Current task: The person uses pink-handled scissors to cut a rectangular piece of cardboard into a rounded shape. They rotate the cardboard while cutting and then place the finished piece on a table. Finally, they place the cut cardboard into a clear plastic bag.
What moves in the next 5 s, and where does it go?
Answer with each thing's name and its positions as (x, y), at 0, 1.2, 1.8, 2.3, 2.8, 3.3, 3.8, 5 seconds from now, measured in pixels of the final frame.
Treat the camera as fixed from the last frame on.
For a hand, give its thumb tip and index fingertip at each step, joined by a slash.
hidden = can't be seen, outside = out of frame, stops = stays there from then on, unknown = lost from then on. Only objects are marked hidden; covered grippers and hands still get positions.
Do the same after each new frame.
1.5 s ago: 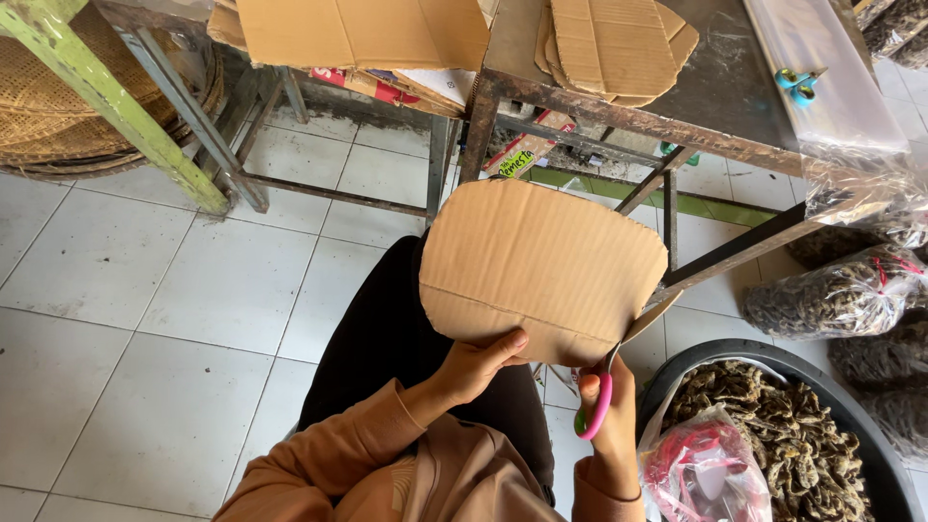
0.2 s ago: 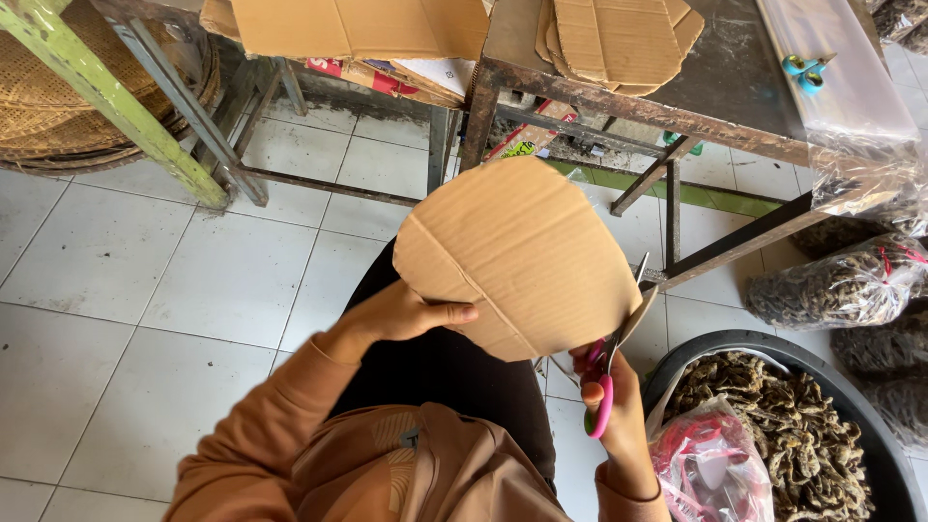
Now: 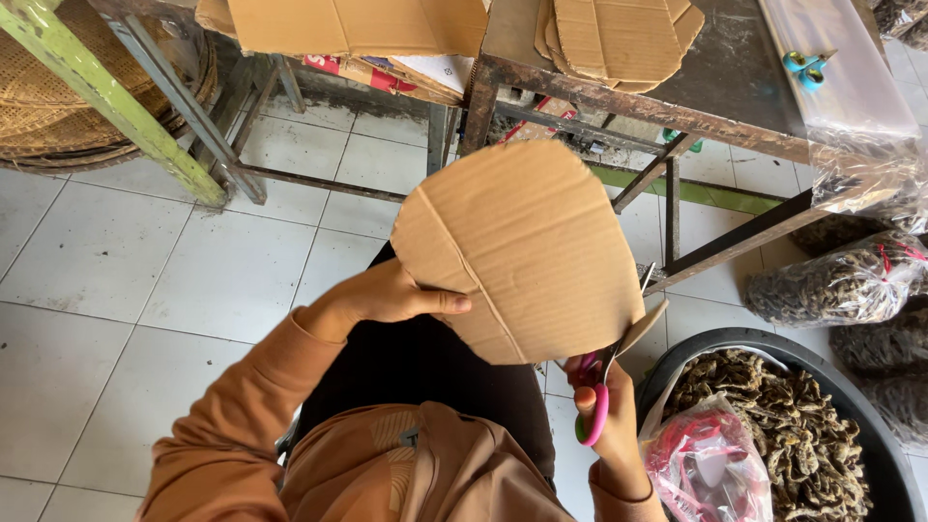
pink-handled scissors: (605, 368) (565, 356) (576, 369) (587, 369) (598, 370) (600, 359) (606, 355) (653, 334)
small rounded cardboard piece: (518, 252) (550, 207) (557, 234) (560, 250) (563, 272) (550, 279) (542, 295) (511, 306)
left hand: (461, 307)/(473, 261) (550, 321)/(550, 306) (551, 342)/(552, 330) (548, 352)/(551, 335) (539, 365)/(544, 341) (526, 367)/(529, 341) (515, 379)/(519, 344) (447, 335)/(468, 305)
right hand: (590, 400)/(573, 370) (552, 381)/(535, 354) (558, 373)/(548, 356) (579, 378)/(551, 358) (594, 388)/(560, 373) (598, 372)/(568, 367) (592, 376)/(573, 368) (612, 342)/(607, 323)

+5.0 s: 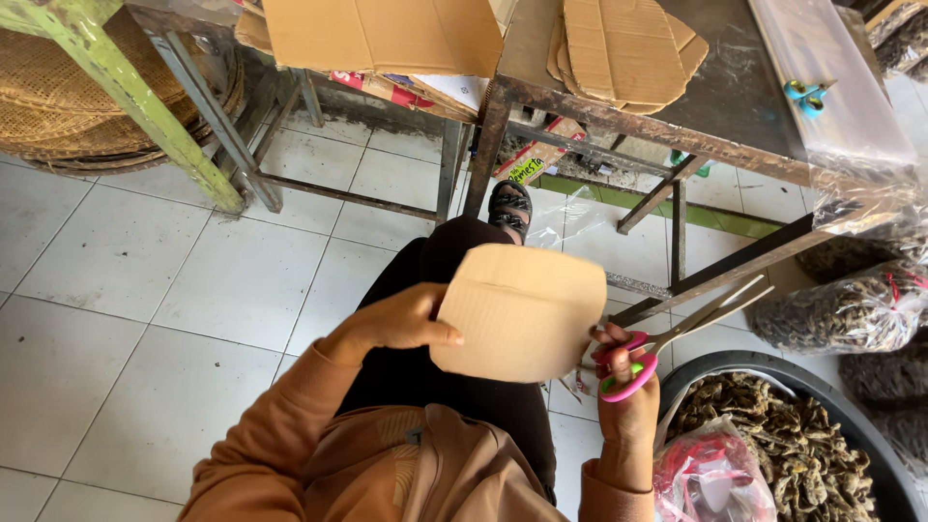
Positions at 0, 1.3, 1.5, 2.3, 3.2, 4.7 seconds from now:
pink-handled scissors: (660, 344) (561, 349) (565, 349) (577, 364) (569, 381) (552, 402)
small rounded cardboard piece: (519, 312) (498, 230) (501, 231) (534, 247) (546, 262) (499, 355)
left hand: (456, 337)/(477, 309) (513, 310)/(513, 299) (520, 316)/(523, 310) (509, 328)/(507, 285) (484, 341)/(497, 295) (562, 288)/(527, 286)
right hand: (619, 350)/(613, 332) (549, 369)/(532, 360) (549, 362)/(531, 369) (581, 384)/(548, 380) (552, 371)/(546, 350) (533, 411)/(532, 400)

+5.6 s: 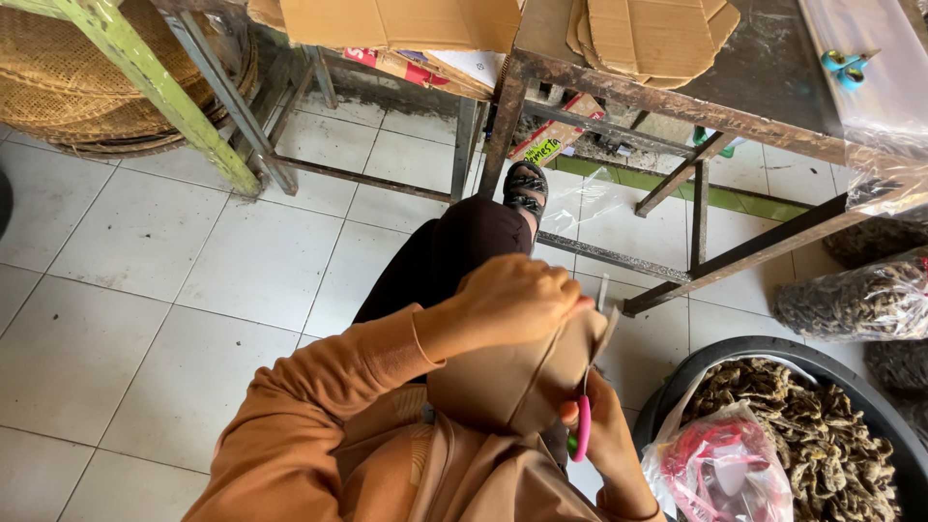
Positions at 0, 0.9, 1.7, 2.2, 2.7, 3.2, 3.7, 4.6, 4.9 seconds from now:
pink-handled scissors: (586, 391) (610, 363) (653, 328) (790, 152) (777, 85) (801, 17) stops
small rounded cardboard piece: (515, 362) (526, 313) (511, 243) (530, 145) (601, 66) (652, 78) (697, 133) (651, 35) outside
stack of rounded cardboard pieces: (651, 32) (651, 32) (651, 32) (651, 32) (651, 32) (651, 32) (651, 32) (651, 46) outside
left hand: (586, 302)/(551, 295) (532, 277)/(498, 251) (476, 198)/(463, 202) (464, 129)/(466, 129) (548, 68)/(541, 52) (611, 76)/(606, 64) (635, 113)/(646, 111) (632, 35)/(603, 46) outside
right hand: (573, 412)/(557, 387) (588, 381)/(579, 375) (628, 351)/(603, 327) (751, 180)/(746, 182) (763, 97)/(791, 100) (710, 116)/(725, 108) (736, 178)/(728, 171) (687, 55)/(707, 61) outside

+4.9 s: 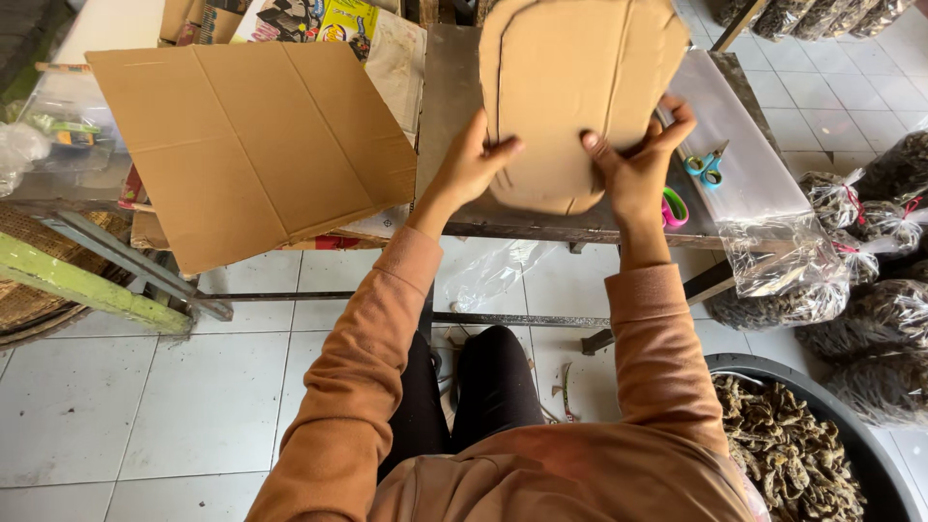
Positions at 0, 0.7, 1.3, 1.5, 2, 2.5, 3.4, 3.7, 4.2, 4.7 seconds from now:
small rounded cardboard piece: (568, 99) (567, 119) (563, 94) (529, 89) hidden hidden (561, 189) (574, 243) (562, 241) (552, 240)
stack of rounded cardboard pieces: (580, 96) (585, 87) (580, 71) (552, 68) (440, 118) (449, 117) (580, 160) (579, 221) (571, 280) (557, 229)
rounded cardboard piece with green printed back: hidden hidden hidden hidden (458, 113) (470, 114) (593, 90) (577, 197) (568, 262) (514, 188)
left hand: (521, 145)/(510, 114) (527, 130)/(500, 82) (519, 148)/(493, 108) (493, 124)/(499, 104) (491, 121)/(505, 112) (487, 121)/(499, 112) (527, 210)/(517, 136) (533, 260)/(525, 215) (469, 254)/(506, 210) (445, 229)/(446, 222)
right hand: (582, 136)/(656, 93) (577, 142)/(601, 111) (564, 158)/(604, 133) (524, 161)/(572, 125) (452, 235)/(445, 166) (453, 239)/(495, 161) (554, 257)/(591, 219) (563, 255)/(627, 228) (556, 250)/(599, 228) (541, 255)/(574, 230)

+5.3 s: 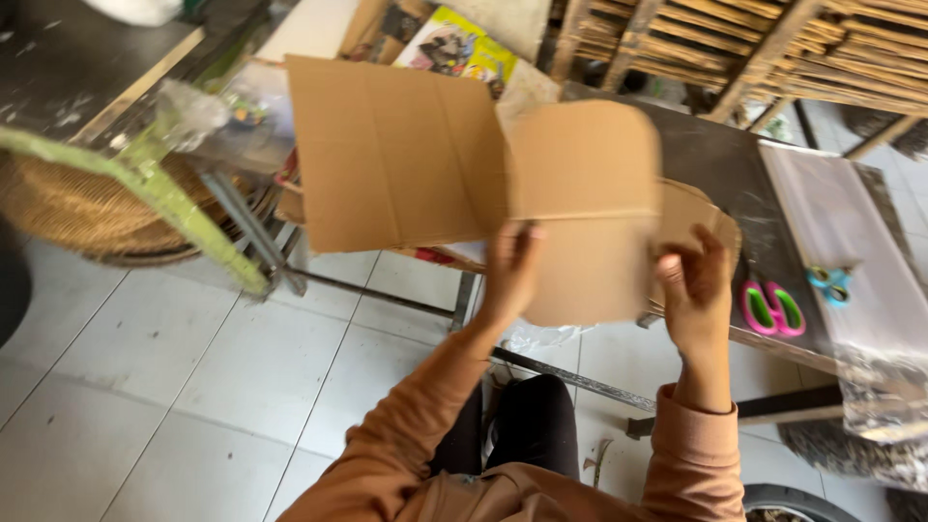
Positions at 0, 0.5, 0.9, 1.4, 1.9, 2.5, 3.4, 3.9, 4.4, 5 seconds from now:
stack of rounded cardboard pieces: (687, 232) (661, 228) stops
rounded cardboard piece with green printed back: (583, 213) (674, 230) stops
pile of flat cardboard sheets: (399, 157) (402, 160) (429, 95) (426, 86) (418, 80) (408, 88) (416, 99) (407, 131) (417, 147) (417, 147)
clear plastic bag: hidden hidden hidden hidden (317, 69) (303, 72) (315, 91) (295, 88) (287, 84) (284, 84)
left hand: (541, 228)/(543, 235) (317, 190)/(277, 194) (299, 118)/(328, 100) (301, 124)/(296, 88) (350, 108)/(342, 75) (322, 89)/(325, 97) (329, 128)/(319, 126) (298, 155)/(281, 147) (289, 134)/(277, 135) (277, 134)/(274, 133)
right hand: (663, 263)/(705, 237) (664, 253)/(731, 220) (404, 178)/(421, 118) (416, 154)/(422, 111) (411, 159)/(417, 114) (404, 171)/(408, 122) (403, 170)/(407, 121) (356, 216)/(374, 150) (307, 236)/(283, 204) (292, 198)/(289, 166)

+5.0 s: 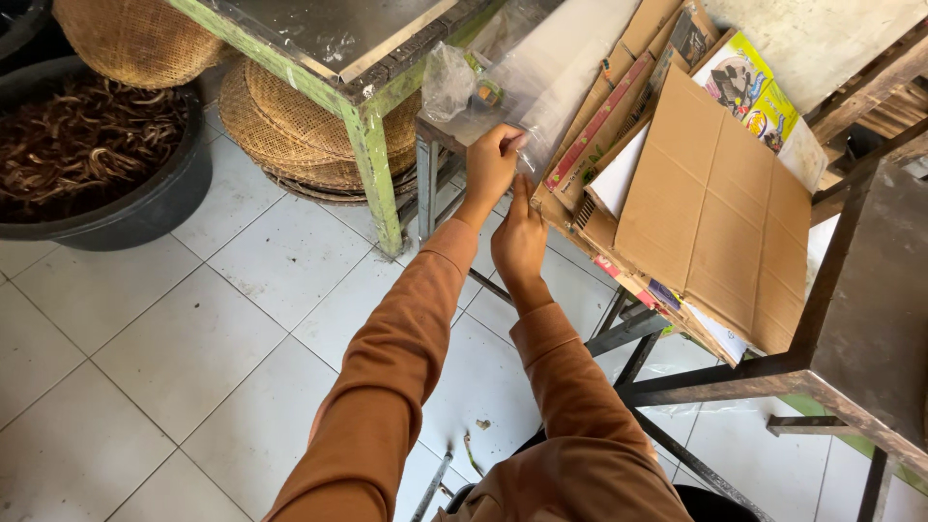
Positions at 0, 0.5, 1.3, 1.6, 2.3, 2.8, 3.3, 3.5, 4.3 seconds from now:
clear plastic bag: (555, 84) (572, 83) (538, 153) (475, 258) (433, 298) (488, 364) (575, 479) (572, 491) (468, 361)
left hand: (526, 135)/(522, 133) (520, 153)/(519, 149) (474, 230)/(476, 229) (433, 363)/(433, 366) (347, 338)/(353, 316) (374, 402)/(360, 403) (609, 500)/(601, 467) (601, 496)/(596, 490) (445, 346)/(457, 316)
right hand: (513, 207)/(525, 174) (524, 189)/(526, 185) (523, 154)/(545, 140) (526, 141)/(557, 135) (514, 357)/(501, 366) (629, 480)/(624, 481) outside outside outside

